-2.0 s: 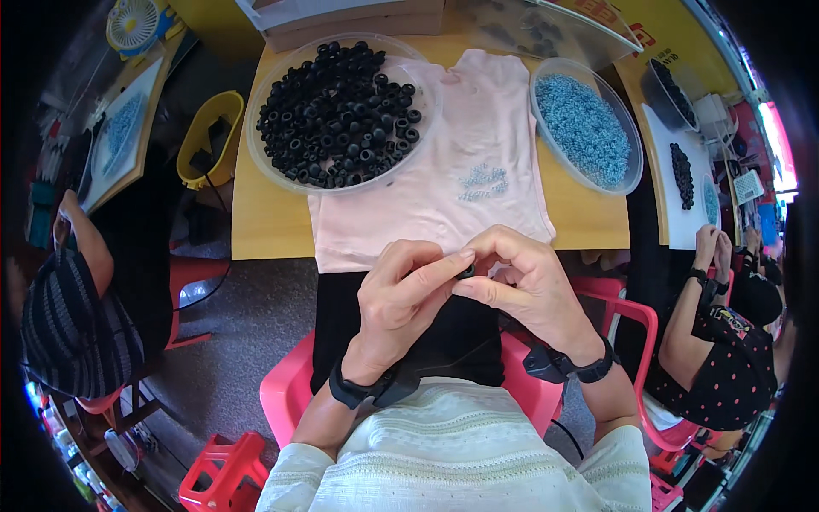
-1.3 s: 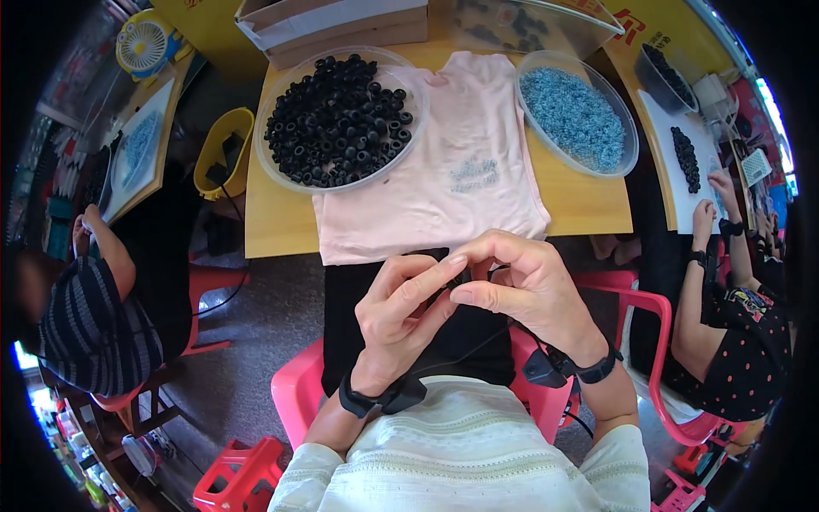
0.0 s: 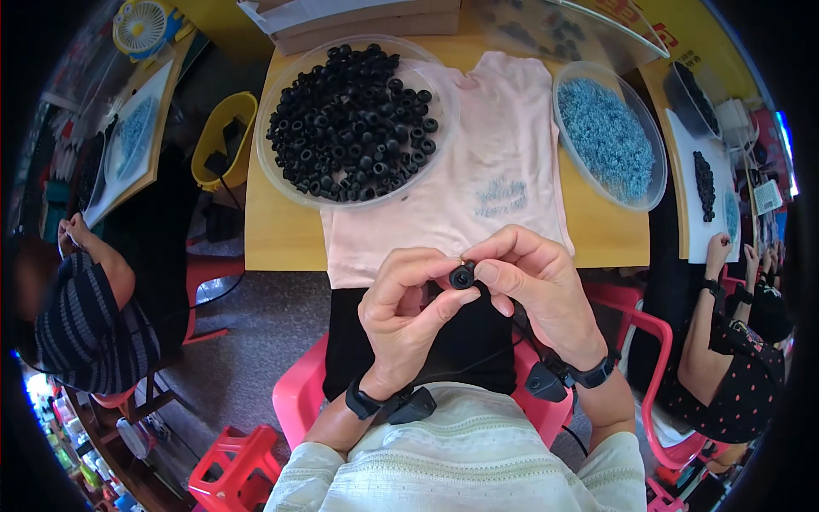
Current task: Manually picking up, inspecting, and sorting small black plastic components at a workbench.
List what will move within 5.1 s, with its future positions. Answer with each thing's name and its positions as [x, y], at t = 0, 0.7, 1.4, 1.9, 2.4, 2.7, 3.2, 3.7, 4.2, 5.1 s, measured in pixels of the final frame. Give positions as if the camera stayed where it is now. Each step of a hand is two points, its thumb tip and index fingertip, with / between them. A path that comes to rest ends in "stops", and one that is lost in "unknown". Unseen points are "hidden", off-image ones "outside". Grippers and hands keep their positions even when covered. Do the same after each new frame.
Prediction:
assembled black cord lock: [462, 275] [581, 1] hidden hidden hidden hidden hidden hidden hidden hidden
round black cord lock shell: hidden hidden hidden hidden [435, 188] [458, 270] [456, 253] [454, 242] [461, 264] [443, 274]
tiny metal spring: hidden hidden hidden hidden hidden hidden hidden hidden [473, 264] [443, 242]
left hand: [464, 295]/[450, 264] [423, 244]/[427, 225] [429, 241]/[433, 224] [436, 240]/[440, 224] [414, 233]/[430, 213] [436, 268]/[459, 247] [447, 253]/[456, 238] [451, 252]/[456, 229] [454, 279]/[460, 246] [435, 280]/[448, 254]
right hand: [485, 266]/[468, 257] [594, 4]/[589, 10] [508, 123]/[503, 119] [442, 133]/[446, 124] [452, 202]/[453, 175] [466, 283]/[475, 255] [520, 211]/[520, 198] [511, 182]/[513, 173] [489, 269]/[491, 258] [460, 289]/[447, 259]

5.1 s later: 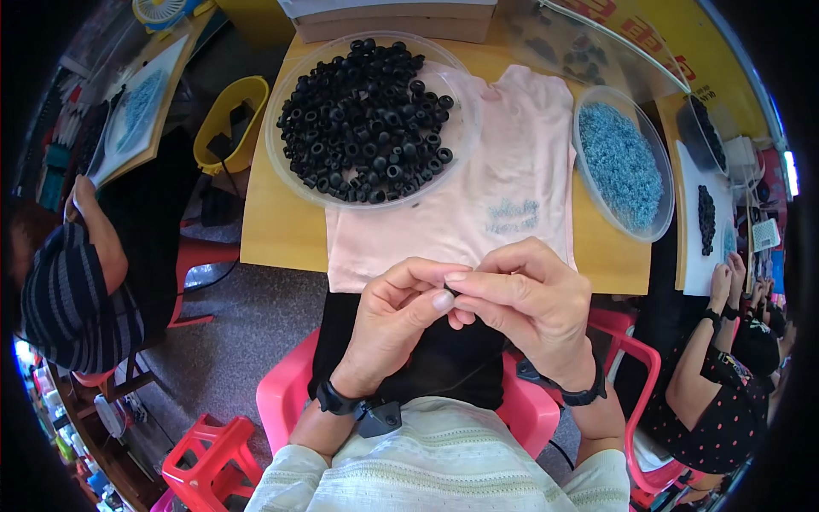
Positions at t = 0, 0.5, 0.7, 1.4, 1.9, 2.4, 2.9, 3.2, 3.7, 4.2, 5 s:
round black cord lock shell: [452, 288] [436, 246] [444, 253] [447, 250] [462, 311] [479, 353] [485, 346] [487, 340] [484, 345] [483, 340] [489, 343]
small black plunger: hidden hidden hidden [462, 167] [504, 297] [516, 351] [500, 353] [503, 342] [499, 340] [494, 335] [493, 333]
tiny metal spring: [453, 255] [439, 243] [445, 252] [450, 248] [465, 308] [482, 352] hidden hidden hidden hidden hidden
left hand: [443, 293]/[458, 267] [427, 249]/[437, 235] [435, 257]/[443, 242] [441, 255]/[448, 242] [456, 326]/[465, 298] [467, 363]/[479, 331] [480, 361]/[482, 331] [480, 357]/[483, 326] [474, 352]/[483, 328] [470, 346]/[477, 325] [471, 344]/[479, 334]
right hand: [468, 305]/[461, 274] [465, 149]/[459, 137] [455, 136]/[448, 130] [475, 179]/[469, 153] [511, 309]/[510, 287] [528, 355]/[529, 332] [510, 355]/[508, 339] [513, 346]/[508, 329] [514, 342]/[503, 325] [509, 339]/[500, 323] [490, 355]/[503, 329]

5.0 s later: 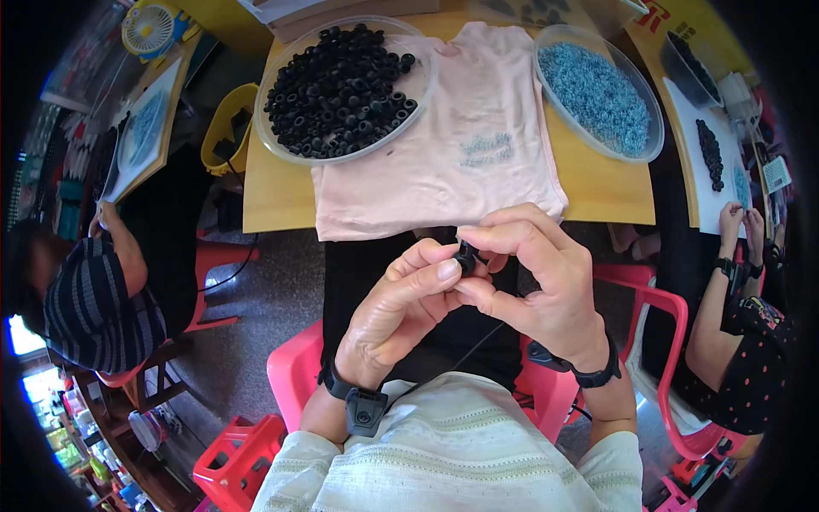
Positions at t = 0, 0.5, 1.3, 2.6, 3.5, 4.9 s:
round black cord lock shell: [465, 262] [470, 277] [473, 273] [463, 270] [464, 269] [474, 280]
small black plunger: [466, 248] [479, 264] [494, 256] [474, 261] stops
left hand: [447, 265]/[455, 256] [456, 281]/[461, 265] [464, 286]/[469, 260] [451, 280]/[458, 256] [458, 282]/[460, 257] [446, 274]/[500, 285]
right hand: [471, 277]/[471, 238] [496, 265]/[481, 251] [517, 252]/[504, 239] [487, 263]/[480, 248] [489, 258]/[477, 245] [480, 294]/[481, 250]

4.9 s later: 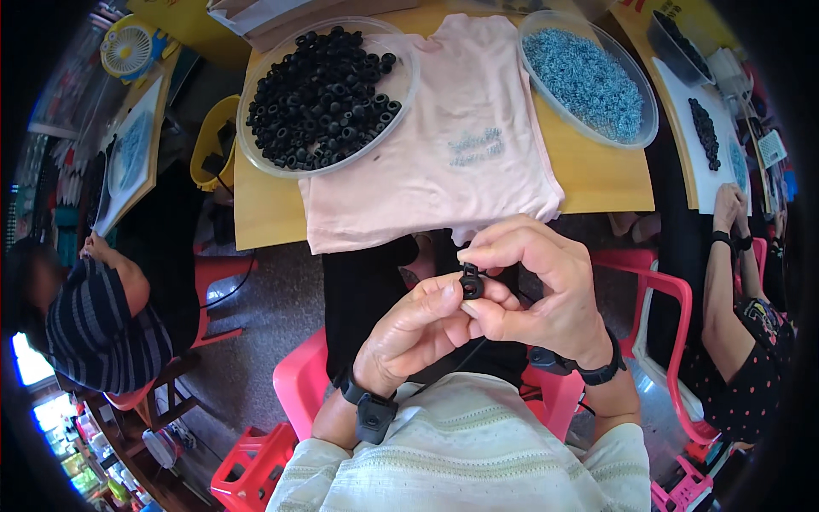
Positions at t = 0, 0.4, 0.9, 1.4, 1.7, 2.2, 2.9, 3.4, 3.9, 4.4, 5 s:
round black cord lock shell: [471, 287] [471, 291] [467, 228] [437, 209] [435, 206] [439, 201] hidden hidden [442, 186] [460, 228] [459, 252]
small black plunger: [470, 270] [472, 278] [467, 219] hidden hidden hidden hidden hidden hidden [462, 215] [463, 238]
left hand: [442, 282]/[499, 289] [446, 284]/[488, 296] [444, 231]/[461, 228] [425, 222]/[431, 199] [423, 216]/[432, 197] [424, 210]/[433, 192] [433, 216]/[438, 188] [430, 221]/[438, 189] [430, 201]/[436, 177] [426, 232]/[449, 218] [430, 251]/[465, 248]
right hand: [478, 300]/[476, 256] [474, 302]/[481, 272] [469, 249]/[475, 215] [445, 222]/[441, 198] [442, 218]/[441, 196] [447, 210]/[440, 192] [451, 200]/[452, 192] [450, 202]/[448, 190] [450, 188]/[448, 180] [461, 246]/[463, 208] [464, 269]/[465, 232]

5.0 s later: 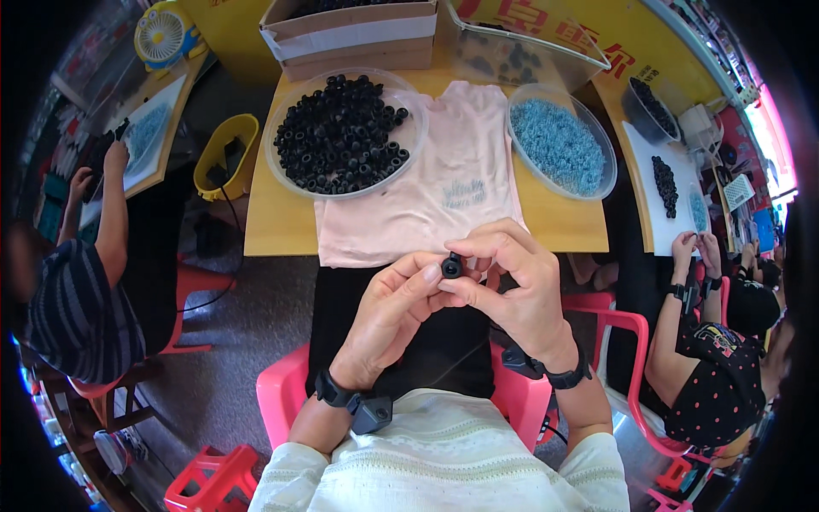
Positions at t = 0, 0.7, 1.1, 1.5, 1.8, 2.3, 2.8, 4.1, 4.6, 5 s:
round black cord lock shell: [450, 268] [525, 21] hidden hidden hidden hidden hidden hidden hidden hidden
round black cord lock shell: hidden hidden hidden hidden hidden [395, 151] [419, 234] [408, 224] [421, 244] [416, 244]
tiny metal spring: hidden hidden hidden hidden hidden hidden hidden [465, 181] [432, 240] [420, 228]
left hand: [429, 266]/[454, 266] [383, 217]/[404, 219] [376, 214]/[397, 215] [378, 211]/[398, 212] [386, 213]/[405, 214] [385, 214]/[405, 212] [414, 249]/[413, 225] [401, 227]/[412, 219] [414, 252]/[417, 236] [412, 254]/[412, 237]
right hand: [453, 281]/[458, 251] [517, 28]/[525, 19] [531, 59]/[531, 58] [427, 144]/[429, 143] [402, 149]/[405, 142] [404, 155]/[405, 143] [429, 243]/[429, 222] [472, 184]/[472, 179] [445, 242]/[444, 231] [437, 254]/[433, 236]

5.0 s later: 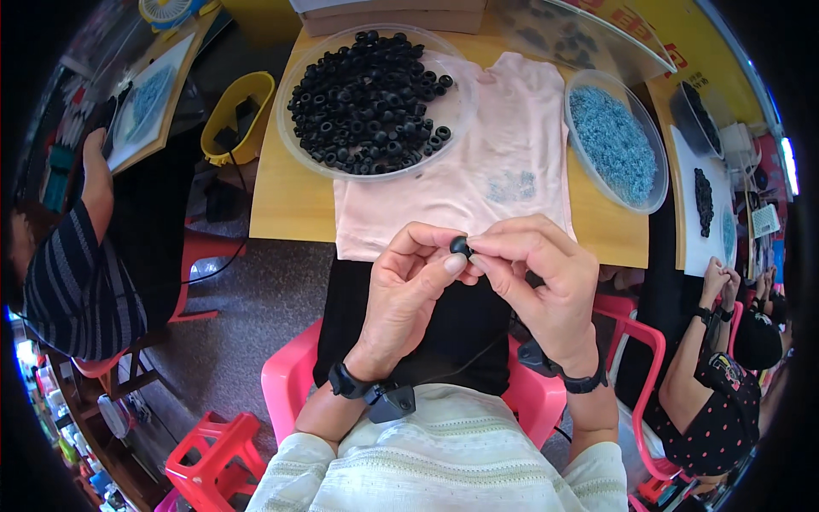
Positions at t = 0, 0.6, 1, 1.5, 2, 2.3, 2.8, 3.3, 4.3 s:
round black cord lock shell: [459, 247] [442, 206] [441, 208] [432, 205] [421, 231] [426, 236] [459, 264] [463, 271] [451, 266]
small black plunger: hidden hidden hidden [466, 194] [463, 203] [467, 206] [479, 255] [477, 261] [456, 253]
tiny metal spring: [465, 228] [445, 205] [443, 206] [434, 203] [424, 228] [428, 234] [461, 261] hidden hidden
left hand: [453, 260]/[454, 237] [436, 215]/[440, 198] [434, 214]/[441, 199] [424, 215]/[431, 197] [415, 239]/[420, 218] [419, 245]/[425, 226] [449, 276]/[454, 252] [454, 284]/[458, 257] [433, 272]/[441, 263]
right hand: [483, 263]/[484, 244] [460, 136]/[461, 127] [444, 128]/[442, 121] [478, 203]/[477, 195] [480, 205]/[485, 198] [475, 214]/[478, 203] [497, 260]/[488, 238] [493, 265]/[486, 247] [469, 263]/[465, 246]

